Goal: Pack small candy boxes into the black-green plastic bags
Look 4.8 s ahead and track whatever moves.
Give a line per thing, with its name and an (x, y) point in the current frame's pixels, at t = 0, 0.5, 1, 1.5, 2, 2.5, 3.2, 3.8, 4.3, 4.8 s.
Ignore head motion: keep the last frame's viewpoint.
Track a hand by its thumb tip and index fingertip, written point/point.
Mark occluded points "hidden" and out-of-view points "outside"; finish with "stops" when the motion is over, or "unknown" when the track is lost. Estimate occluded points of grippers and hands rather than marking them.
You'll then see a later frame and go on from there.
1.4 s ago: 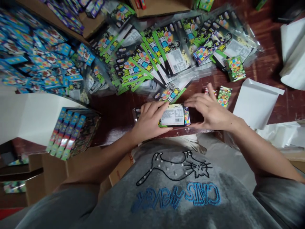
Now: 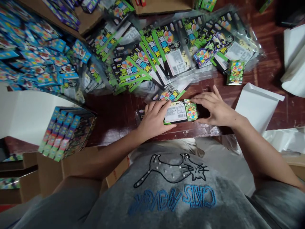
black-green plastic bag: (166, 113) (166, 113) (179, 121) (184, 119) (191, 122) (195, 125) (194, 122) stops
white sticker sheet: (256, 108) (256, 108) (256, 108) (256, 108) (256, 108) (256, 108) (245, 107) (240, 109) (239, 109) (230, 108)
left hand: (174, 126)/(172, 101) (175, 124)/(171, 97) (180, 116)/(176, 95) (180, 97)/(180, 96) (191, 104)/(189, 105) (194, 106)/(194, 105) (247, 101)/(258, 76) (254, 87)/(239, 90) (253, 86)/(238, 91) (235, 89)/(228, 84)
right hand: (197, 122)/(192, 100) (196, 118)/(188, 95) (189, 106)/(187, 97) (196, 110)/(197, 101) (203, 105)/(201, 108) (268, 91)/(264, 83) (281, 108)/(304, 82) (287, 99)/(275, 109) (290, 100)/(281, 100) (289, 93)/outside

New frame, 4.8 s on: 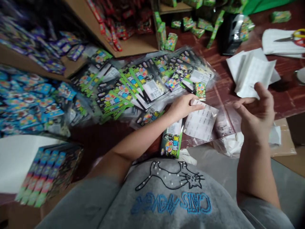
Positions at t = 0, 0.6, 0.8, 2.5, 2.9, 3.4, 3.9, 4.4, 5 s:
black-green plastic bag: (172, 138) (163, 143) (159, 144) (152, 128) (151, 149) (151, 153) (154, 153) (154, 156) (99, 148)
left hand: (200, 106)/(195, 102) (163, 122)/(164, 119) (157, 128)/(157, 127) (136, 146)/(129, 128) (143, 143)/(141, 131) (144, 139)/(145, 138) (150, 143)/(151, 138) (150, 141)/(151, 142) (87, 129)/(92, 126)
right hand: (231, 107)/(250, 86) (168, 122)/(178, 91) (165, 127)/(178, 97) (166, 131)/(185, 110) (155, 139)/(163, 115) (155, 139)/(159, 112) (160, 139)/(167, 109) (153, 146)/(155, 143) (142, 112)/(143, 92)

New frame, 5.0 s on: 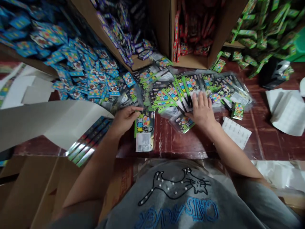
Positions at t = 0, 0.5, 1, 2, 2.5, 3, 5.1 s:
black-green plastic bag: (194, 89) (195, 93) (187, 120) (183, 128) (179, 129) stops
blue candy box: (129, 80) (129, 80) (129, 80) (129, 80) (130, 79) (125, 74) (193, 127)
purple candy box: (215, 99) (215, 99) (215, 99) (215, 99) (215, 99) (217, 96) (202, 130)
green candy box: (238, 111) (238, 111) (238, 111) (238, 111) (238, 111) hidden (228, 125)
right hand: (184, 112)/(191, 96) (194, 116)/(195, 106) (191, 131)/(192, 115) (187, 125)/(189, 125) (188, 105)/(191, 103) (211, 103)/(226, 85) (228, 130)/(236, 120)

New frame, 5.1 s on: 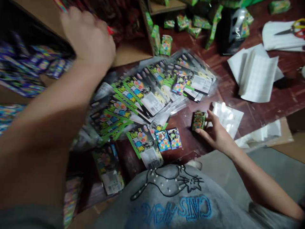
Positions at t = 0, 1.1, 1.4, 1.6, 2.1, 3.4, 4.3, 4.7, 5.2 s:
black-green plastic bag: (144, 146) (144, 146) (153, 153) (155, 160) (147, 157) (155, 151) (159, 153) (163, 152) (175, 152)
blue candy box: (163, 140) (165, 144) (166, 145) (166, 143) (168, 151) hidden hidden hidden hidden
purple candy box: (174, 138) (177, 140) (174, 144) (178, 143) (188, 141) (175, 153) hidden hidden hidden
green candy box: (199, 121) (201, 134) (204, 132) (204, 132) (204, 132) (204, 132) (183, 152) (183, 148) hidden
red candy box: hidden (192, 139) (192, 139) (192, 139) (192, 139) (192, 139) (177, 164) hidden hidden
right hand: (199, 131)/(207, 111) (197, 148)/(202, 119) (174, 164)/(165, 132) (168, 159)/(158, 136) (170, 166)/(159, 147) (179, 165)/(173, 142) (185, 169)/(172, 144) (188, 162)/(177, 138) (185, 144)/(184, 130)

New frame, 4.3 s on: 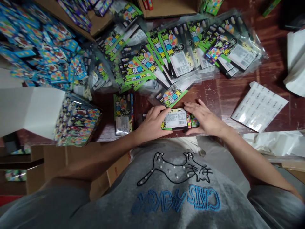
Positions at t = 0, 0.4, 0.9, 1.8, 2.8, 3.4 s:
black-green plastic bag: (167, 119) (171, 119) (184, 119) (186, 122) (209, 132) (196, 129)
left hand: (169, 131)/(172, 108) (174, 131)/(176, 107) (187, 110)/(183, 88) (191, 99)/(189, 100) (231, 123)/(230, 125) (210, 114)/(212, 111)
right hand: (189, 136)/(186, 105) (195, 131)/(193, 102) (200, 109)/(203, 96) (203, 102)/(202, 105) (271, 91)/(262, 93) (229, 115)/(223, 92)

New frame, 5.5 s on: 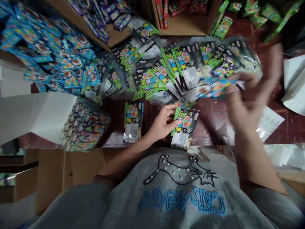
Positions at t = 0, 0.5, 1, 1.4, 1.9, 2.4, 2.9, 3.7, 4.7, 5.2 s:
black-green plastic bag: (184, 128) (185, 133) (185, 135) (185, 134) (183, 132) (183, 135) (183, 138) (183, 144) (109, 124) (116, 125)
black-green plastic bag: (187, 66) (187, 66) (187, 66) (187, 66) (187, 66) (187, 66) (187, 66) (187, 66) (182, 74) (173, 121)
left hand: (181, 122)/(176, 109) (182, 130)/(177, 110) (183, 131)/(180, 110) (181, 135)/(181, 104) (179, 128)/(173, 110) (179, 121)/(179, 119) (184, 120)/(183, 120) (187, 130)/(187, 126) (146, 119)/(136, 103) (178, 121)/(176, 124)

